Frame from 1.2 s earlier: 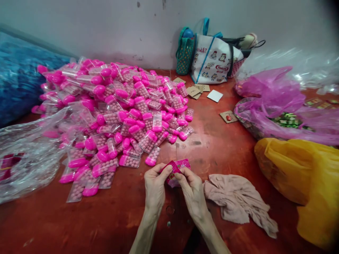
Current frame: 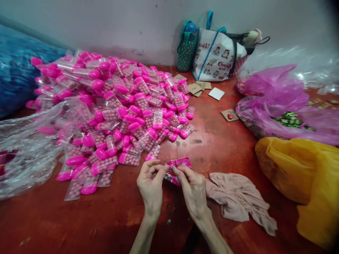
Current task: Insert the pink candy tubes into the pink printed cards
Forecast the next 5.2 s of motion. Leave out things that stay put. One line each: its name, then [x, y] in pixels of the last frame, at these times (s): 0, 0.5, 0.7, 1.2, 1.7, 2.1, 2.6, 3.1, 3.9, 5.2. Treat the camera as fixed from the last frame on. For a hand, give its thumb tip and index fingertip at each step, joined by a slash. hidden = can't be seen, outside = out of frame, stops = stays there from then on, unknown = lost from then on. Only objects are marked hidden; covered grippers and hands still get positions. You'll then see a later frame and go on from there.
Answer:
pink printed card sleeve: [172, 176] [173, 173] [172, 173] [161, 175] [136, 167] [132, 165] [142, 166] [150, 168] [144, 162] [147, 158]
pink-capped candy tube: [154, 153] [154, 153] [154, 153] [154, 153] [159, 155] [163, 156] [162, 166] [169, 168] [163, 170] [160, 173]
left hand: [167, 166]/[161, 164] [171, 171]/[167, 170] [169, 170]/[169, 170] [154, 165]/[154, 166] [127, 164]/[125, 164] [124, 164]/[119, 165] [135, 164]/[133, 164] [144, 164]/[145, 159] [149, 162]/[155, 158] [153, 164]/[156, 171]
right hand: [178, 170]/[173, 174] [179, 170]/[173, 169] [176, 171]/[171, 169] [165, 166]/[161, 171] [160, 166]/[149, 154] [158, 160]/[160, 154] [156, 171]/[160, 164] [164, 174]/[165, 164] [158, 174]/[161, 164] [158, 175]/[156, 177]

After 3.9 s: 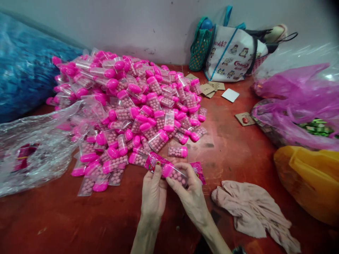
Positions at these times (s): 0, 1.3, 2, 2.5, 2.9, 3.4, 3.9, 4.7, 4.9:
pink printed card sleeve: [156, 164] [159, 160] [165, 159] [161, 161] [159, 162] [158, 165] [152, 167] [161, 164] [160, 163]
pink-capped candy tube: [175, 174] [172, 177] [176, 177] [168, 177] [167, 178] [171, 180] [166, 182] [170, 180] [170, 180]
left hand: [161, 165]/[167, 161] [165, 168]/[168, 175] [170, 173]/[176, 169] [164, 168]/[170, 164] [159, 172]/[173, 165] [161, 174]/[172, 166] [159, 171]/[169, 167] [170, 172]/[176, 171] [163, 170]/[171, 166]
right hand: [170, 179]/[174, 167] [171, 180]/[167, 180] [175, 177]/[173, 183] [171, 175]/[170, 186] [171, 177]/[168, 190] [167, 186]/[165, 186] [163, 189]/[163, 184] [168, 195]/[168, 185] [172, 197]/[171, 184]

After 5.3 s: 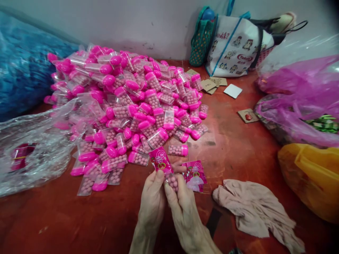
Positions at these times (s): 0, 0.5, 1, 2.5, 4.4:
left hand: [165, 169]/[173, 166] [165, 172]/[170, 174] [169, 172]/[177, 169] [162, 171]/[169, 168] [141, 219]/[137, 211]
right hand: [169, 190]/[168, 184] [169, 185]/[165, 186] [166, 190]/[168, 174] [170, 188]/[169, 175] [235, 198]/[231, 192]

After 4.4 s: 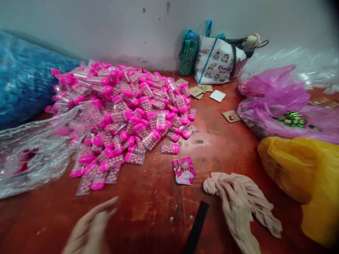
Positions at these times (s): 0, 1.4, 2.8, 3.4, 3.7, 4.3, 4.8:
pink printed card sleeve: [184, 172] [182, 175] [172, 172] [162, 168] [145, 166] [139, 164] [138, 165]
pink-capped candy tube: [170, 149] [170, 149] [170, 149] [170, 149] [169, 147] [160, 157] [157, 170]
left hand: [136, 204]/[133, 198] [185, 167]/[186, 167] [173, 168]/[170, 174] [160, 162]/[158, 161] [140, 159]/[139, 159] [132, 158]/[132, 159] [133, 159]/[135, 157]
right hand: [221, 187]/[218, 183] [188, 175]/[186, 182] [179, 175]/[178, 175] [175, 157]/[173, 150] [162, 156]/[160, 155] [159, 159]/[158, 148] [153, 171]/[153, 159]

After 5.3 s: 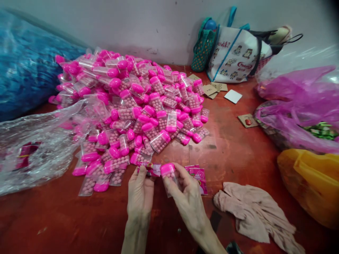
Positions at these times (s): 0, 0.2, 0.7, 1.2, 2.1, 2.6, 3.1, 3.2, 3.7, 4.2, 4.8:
pink printed card sleeve: [149, 169] [151, 169] [152, 168] [151, 167] [151, 170] [151, 170] [150, 168] [151, 168] [156, 166] stops
pink-capped candy tube: [170, 179] [171, 180] [171, 184] [171, 188] [170, 188] [172, 186] [169, 187] [168, 188] [171, 183] [167, 183] [168, 184]
left hand: [145, 164]/[146, 164] [149, 165]/[148, 164] [152, 165]/[152, 165] [150, 163]/[150, 164] [146, 163]/[149, 166] [145, 163]/[147, 164] [151, 165]/[154, 167] [154, 166]/[156, 170] [158, 166]/[163, 169] [159, 164]/[164, 164] [159, 166]/[163, 162]
right hand: [168, 177]/[168, 168] [170, 181]/[170, 165] [169, 184]/[167, 172] [168, 184]/[167, 175] [168, 183]/[168, 173] [171, 182]/[173, 170] [168, 185]/[169, 172] [166, 187]/[168, 173] [169, 184]/[173, 166] [162, 189]/[164, 178] [165, 187]/[163, 178]

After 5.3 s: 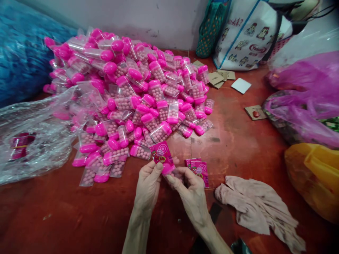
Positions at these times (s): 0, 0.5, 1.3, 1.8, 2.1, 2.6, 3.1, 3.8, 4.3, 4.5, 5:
pink printed card sleeve: [163, 157] [167, 155] [169, 168] [197, 178] [195, 177] [197, 176] [186, 166] [185, 175] [176, 171] [171, 166] [163, 167]
pink-capped candy tube: [172, 174] [174, 173] [174, 194] [183, 202] [176, 201] [178, 197] [175, 183] [175, 185] [172, 183] [171, 180] [170, 180]
left hand: [165, 162]/[168, 160] [168, 163]/[175, 159] [174, 189]/[176, 186] [186, 208]/[185, 193] [186, 201]/[177, 188] [186, 201]/[179, 182] [177, 184]/[172, 172] [166, 179]/[170, 171] [171, 173]/[173, 169] [170, 174]/[172, 171] [167, 170]/[172, 170]
right hand: [170, 176]/[171, 175] [173, 174]/[173, 173] [172, 197]/[175, 190] [185, 192]/[181, 189] [183, 193]/[180, 188] [183, 189]/[183, 188] [181, 182]/[175, 180] [172, 184]/[172, 180] [165, 200]/[174, 167] [171, 190]/[168, 175] [177, 183]/[169, 185]

